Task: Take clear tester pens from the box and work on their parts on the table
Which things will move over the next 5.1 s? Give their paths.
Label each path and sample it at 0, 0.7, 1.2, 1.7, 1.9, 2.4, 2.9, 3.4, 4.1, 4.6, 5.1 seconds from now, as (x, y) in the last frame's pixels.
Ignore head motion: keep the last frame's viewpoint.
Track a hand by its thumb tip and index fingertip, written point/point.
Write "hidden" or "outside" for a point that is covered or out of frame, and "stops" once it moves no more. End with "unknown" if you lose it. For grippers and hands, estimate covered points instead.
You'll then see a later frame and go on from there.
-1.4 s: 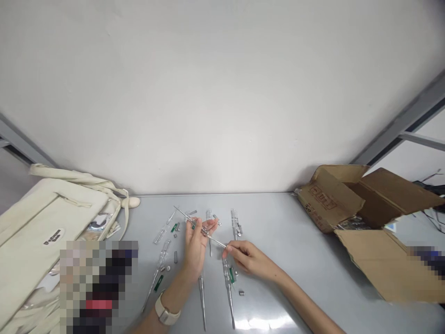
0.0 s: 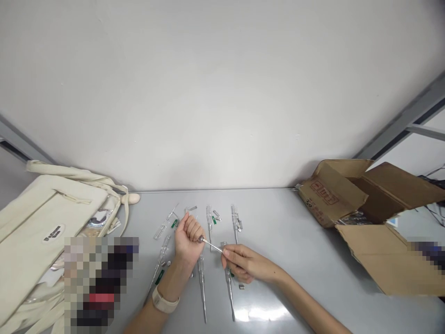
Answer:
clear tester pen: (189, 228) (189, 229) (189, 228) (191, 227) (190, 228) (190, 226) (190, 227) (188, 225) (190, 223) (207, 203) (219, 201)
clear tester pen: (228, 254) (228, 254) (228, 255) (225, 259) (225, 259) (226, 258) (225, 257) (227, 249) (231, 243) (248, 223) (261, 224)
left hand: (189, 215)/(184, 231) (189, 214)/(185, 231) (189, 214)/(185, 231) (192, 212)/(188, 230) (192, 212)/(189, 229) (190, 210)/(190, 227) (189, 210)/(189, 227) (186, 214)/(186, 225) (188, 213)/(189, 223) (205, 197)/(210, 204) (222, 193)/(224, 196)
right hand: (224, 251)/(226, 267) (224, 250)/(226, 266) (223, 251)/(226, 268) (221, 252)/(223, 269) (221, 252)/(223, 269) (220, 255)/(227, 269) (222, 258)/(224, 267) (225, 246)/(227, 255) (230, 242)/(231, 246) (247, 226)/(248, 228) (259, 224)/(257, 224)

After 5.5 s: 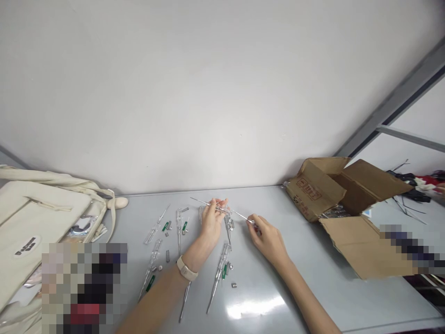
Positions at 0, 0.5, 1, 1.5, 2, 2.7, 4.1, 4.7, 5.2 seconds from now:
clear tester pen: (212, 206) (210, 209) (209, 209) (222, 201) (245, 198) (241, 196) (201, 236) (198, 232) (203, 231)
clear tester pen: (252, 224) (254, 225) (257, 222) (261, 213) (271, 213) (268, 213) (293, 225) (264, 230) (273, 211)
left hand: (216, 197)/(218, 202) (214, 200)/(214, 207) (212, 198)/(211, 205) (227, 194)/(230, 200) (247, 189)/(250, 196) (244, 190)/(247, 196) (208, 225)/(209, 233) (203, 221)/(206, 229) (209, 226)/(211, 232)
right hand: (251, 222)/(248, 225) (245, 228)/(248, 230) (248, 221)/(251, 225) (254, 214)/(257, 218) (263, 210)/(262, 215) (263, 211)/(267, 218) (285, 225)/(290, 230) (270, 235)/(269, 231) (271, 212)/(271, 215)

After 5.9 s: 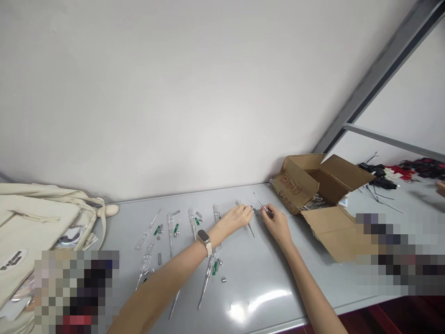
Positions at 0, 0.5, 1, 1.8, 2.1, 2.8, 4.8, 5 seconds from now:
clear tester pen: (266, 209) (268, 209) (255, 229) (251, 226) (276, 212) (260, 203) (214, 264) (208, 254)
left hand: (245, 214)/(251, 219) (240, 212)/(252, 216) (218, 254)/(213, 254) (202, 276)/(202, 273) (201, 287)/(205, 292) (200, 293)/(206, 302) (214, 270)/(216, 262) (208, 259)/(215, 248)
right hand: (261, 208)/(263, 214) (263, 208)/(265, 214) (250, 228)/(248, 231) (249, 225)/(245, 220) (276, 210)/(278, 209) (252, 201)/(256, 210) unknown

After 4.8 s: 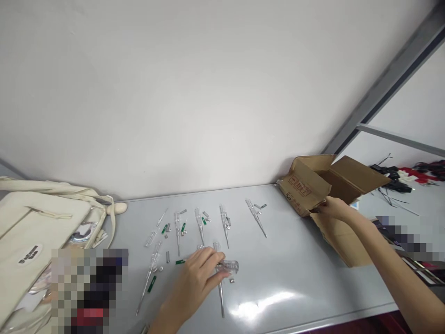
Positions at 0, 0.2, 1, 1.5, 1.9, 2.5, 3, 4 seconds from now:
clear tester pen: (224, 264) (218, 254) (202, 247) (198, 250) stops
clear tester pen: hidden hidden (352, 240) (250, 245) (251, 246) (250, 247) stops
left hand: (224, 270)/(226, 263) (218, 259)/(224, 248) (208, 237)/(205, 253) (208, 240)/(205, 255) (208, 240)/(205, 255) (211, 242)/(205, 257) (209, 241)/(205, 254) (208, 240)/(206, 253)

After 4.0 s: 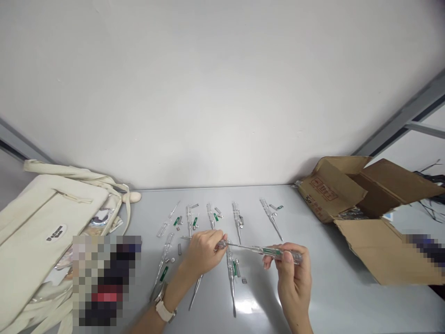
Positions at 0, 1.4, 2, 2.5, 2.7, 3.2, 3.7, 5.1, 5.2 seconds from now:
clear tester pen: (211, 243) (207, 244) (207, 245) (204, 241) (204, 240) (203, 240) (203, 239) stops
clear tester pen: (268, 251) (261, 258) (258, 262) (255, 257) (254, 255) (253, 254) (253, 252) (240, 232) (240, 230)
left hand: (222, 237)/(219, 249) (221, 238)/(218, 249) (222, 237)/(217, 250) (219, 234)/(215, 245) (218, 233)/(214, 244) (217, 231)/(212, 242) stops
right hand: (287, 252)/(281, 251) (257, 254)/(262, 277) (252, 261)/(272, 282) (248, 260)/(258, 268) (248, 258)/(255, 264) (251, 255)/(255, 263) (252, 251)/(253, 257) (240, 235)/(240, 233) (240, 235)/(240, 233)

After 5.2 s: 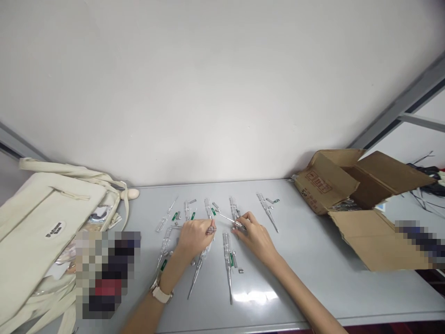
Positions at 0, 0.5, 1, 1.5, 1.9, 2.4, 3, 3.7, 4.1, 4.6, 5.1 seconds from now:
clear tester pen: (200, 229) (200, 230) (242, 234) (253, 232) (246, 231) (242, 235) (246, 234) (253, 229) (244, 231) (232, 227) (230, 228)
clear tester pen: (236, 224) (259, 231) (293, 242) (295, 244) (283, 250) (279, 250) (283, 250) (284, 251) (279, 250) (263, 304) (268, 267)
small metal end cap: (214, 212) (239, 226) (271, 244) stops
left hand: (212, 222)/(208, 233) (211, 222)/(207, 235) (251, 243)/(252, 241) (259, 239)/(263, 247) (267, 244)/(263, 242) (256, 245)/(256, 242) (247, 238)/(251, 243) (250, 234)/(258, 244) (249, 234)/(255, 243) (244, 234)/(245, 237) (241, 234)/(243, 236)
right hand: (237, 228)/(237, 226) (257, 235)/(257, 235) (284, 241)/(283, 243) (286, 239)/(283, 245) (274, 248)/(274, 251) (271, 251)/(273, 256) (279, 248)/(279, 250) (275, 249)/(279, 252) (271, 250)/(272, 245) (261, 292)/(261, 290) (271, 257)/(268, 259)

